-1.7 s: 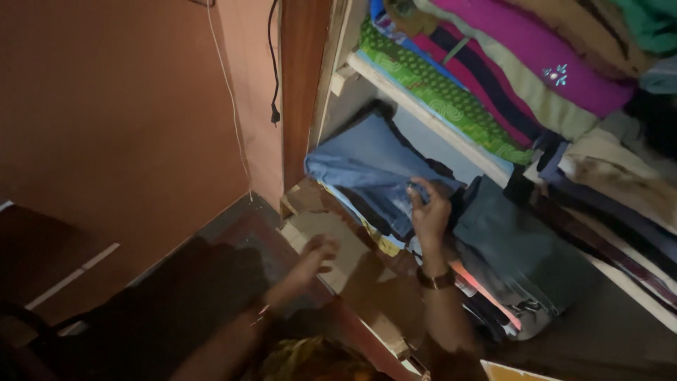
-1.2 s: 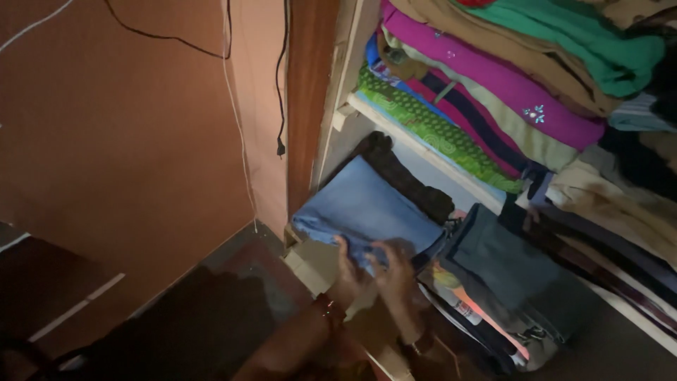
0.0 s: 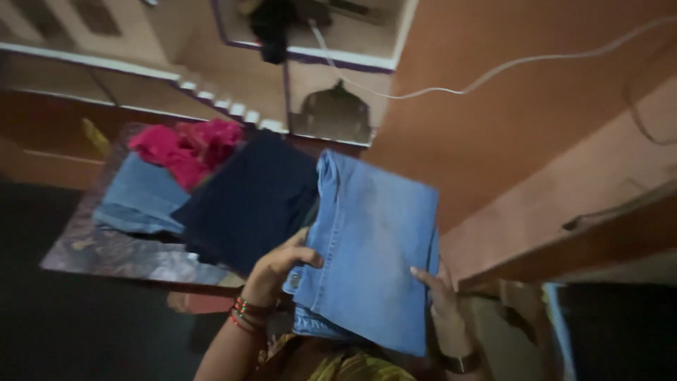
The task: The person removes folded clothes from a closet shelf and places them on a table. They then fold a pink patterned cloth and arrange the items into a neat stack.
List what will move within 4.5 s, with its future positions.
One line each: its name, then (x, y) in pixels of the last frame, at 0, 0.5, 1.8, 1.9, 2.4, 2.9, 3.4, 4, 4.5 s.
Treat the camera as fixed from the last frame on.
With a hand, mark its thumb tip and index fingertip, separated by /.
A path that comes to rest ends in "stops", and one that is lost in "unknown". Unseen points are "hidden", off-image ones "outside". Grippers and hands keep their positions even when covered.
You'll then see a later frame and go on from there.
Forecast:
folded light blue jeans: (370, 252) (289, 201) (246, 191) stops
folded brown plaid garment: (622, 333) (622, 333) (622, 333) (622, 333) (622, 333) (644, 352) (646, 349) outside (532, 322)
left hand: (315, 259)/(330, 229) (229, 193)/(216, 174) (364, 239)/(352, 202) (396, 261)/(391, 221) (479, 351)/(489, 320) (487, 347)/(498, 321) (476, 342)/(482, 316) (471, 344)/(479, 319) (407, 273)/(419, 275)
right hand: (413, 269)/(415, 246) (305, 216)/(321, 196) (398, 281)/(396, 275) (422, 290)/(420, 284) outside outside outside outside (667, 362)/(646, 318)

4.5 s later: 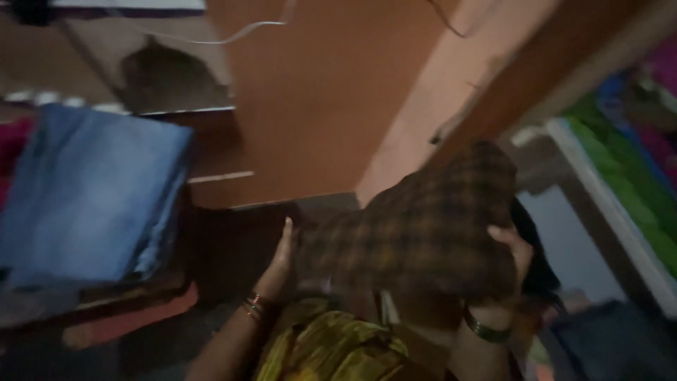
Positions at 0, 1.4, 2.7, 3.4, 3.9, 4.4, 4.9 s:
folded brown plaid garment: (415, 235) (160, 188) (160, 173) stops
folded black garment: (537, 254) (537, 254) (537, 254) (528, 223) (527, 218) (495, 208) (266, 191)
left hand: (304, 229)/(319, 227) (129, 272)/(92, 272) (364, 243)/(365, 224) (372, 248)/(375, 231) (367, 249)/(372, 235) (351, 231)/(351, 226) (253, 214)/(288, 215)
right hand: (494, 230)/(478, 200) (124, 202)/(119, 171) (425, 246)/(423, 242) (512, 260)/(513, 273) (517, 238)/(516, 234) (513, 235)/(516, 220) (383, 213)/(375, 179)

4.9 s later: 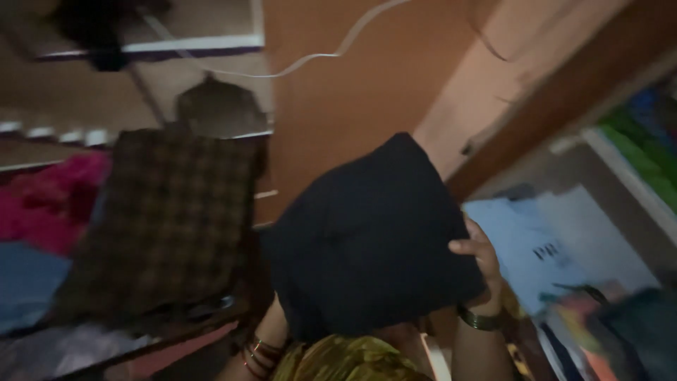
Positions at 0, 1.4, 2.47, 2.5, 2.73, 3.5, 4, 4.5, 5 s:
folded black garment: (372, 243) (179, 205) (170, 202) stops
light blue printed T-shirt: (529, 254) (529, 254) (529, 254) (529, 254) (529, 254) (538, 236) (513, 227) (395, 226) (342, 223)
left hand: (298, 243)/(331, 241) (164, 248)/(125, 233) (408, 268)/(404, 233) (413, 270)/(410, 235) (425, 280)/(416, 251) (403, 284)/(396, 262) (388, 274)/(381, 255) (311, 252)/(339, 258) (242, 273)/(256, 241)
right hand: (450, 242)/(434, 206) (157, 221)/(146, 185) (488, 270)/(497, 265) (500, 274)/(511, 271) (536, 286)/(554, 290) (547, 266)/(554, 266) (540, 233)/(542, 222) (486, 218)/(462, 183) (381, 174)/(363, 145)

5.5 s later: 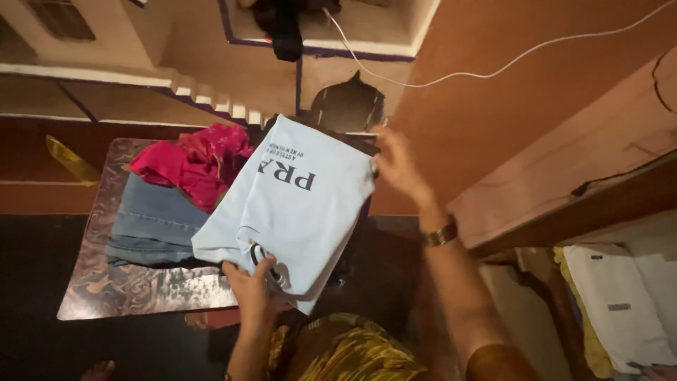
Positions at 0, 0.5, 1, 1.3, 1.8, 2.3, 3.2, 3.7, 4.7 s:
light blue printed T-shirt: (291, 210) (291, 201) (286, 203) (275, 135) stops
bundle of white, yellow and blue folded clothes: (616, 307) (616, 307) (616, 307) (616, 307) (616, 307) (616, 307) (636, 331) (639, 324) (609, 294)
left hand: (271, 257)/(240, 245) (306, 243)/(275, 215) (319, 240)/(285, 215) (357, 256)/(331, 225) (469, 316)/(461, 277) (493, 341)/(491, 303) (484, 334)/(479, 298) (482, 331)/(476, 297) (438, 280)/(443, 292)
right hand: (374, 154)/(374, 126) (301, 225)/(296, 196) (318, 232)/(312, 201) (352, 251)/(347, 221) (492, 303)/(501, 293) (623, 372)/(617, 380) (641, 375)/(621, 369) (659, 352)/(649, 349) (623, 342)/(647, 304)

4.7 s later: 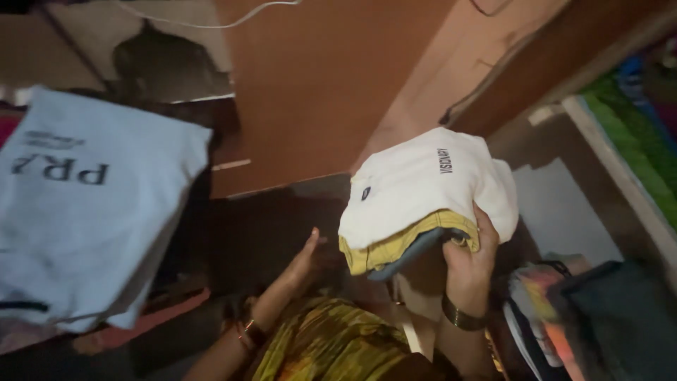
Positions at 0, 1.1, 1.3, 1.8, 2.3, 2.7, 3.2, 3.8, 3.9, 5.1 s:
bundle of white, yellow and blue folded clothes: (428, 199) (128, 198) (137, 194) (102, 199) (95, 195) (91, 194) (82, 194) stops
left hand: (313, 230)/(329, 240) (85, 261)/(51, 256) (101, 261)/(59, 262) (109, 224)/(63, 198) (86, 212)/(44, 192) stops
right hand: (450, 238)/(464, 199) (195, 142)/(188, 119) (204, 137)/(212, 105) (95, 214)/(71, 170) (72, 210)/(49, 172) stops

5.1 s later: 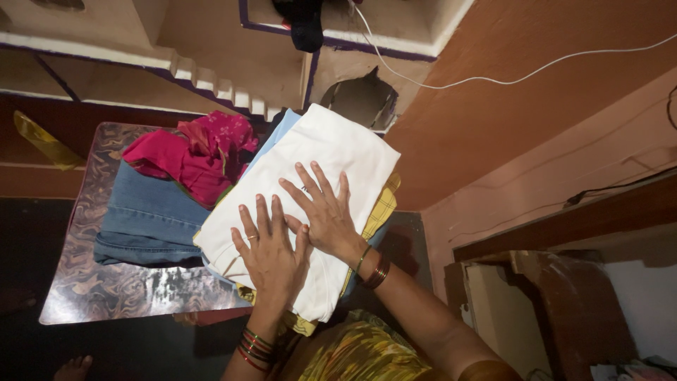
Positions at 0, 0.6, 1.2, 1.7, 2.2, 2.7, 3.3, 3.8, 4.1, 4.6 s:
right hand: (285, 217)/(283, 181) (285, 218)/(282, 182) (295, 195)/(289, 165) (341, 142)/(344, 122) (374, 220)/(383, 216) (355, 206)/(344, 204) (356, 208)/(349, 205) (356, 209)/(354, 198) stops

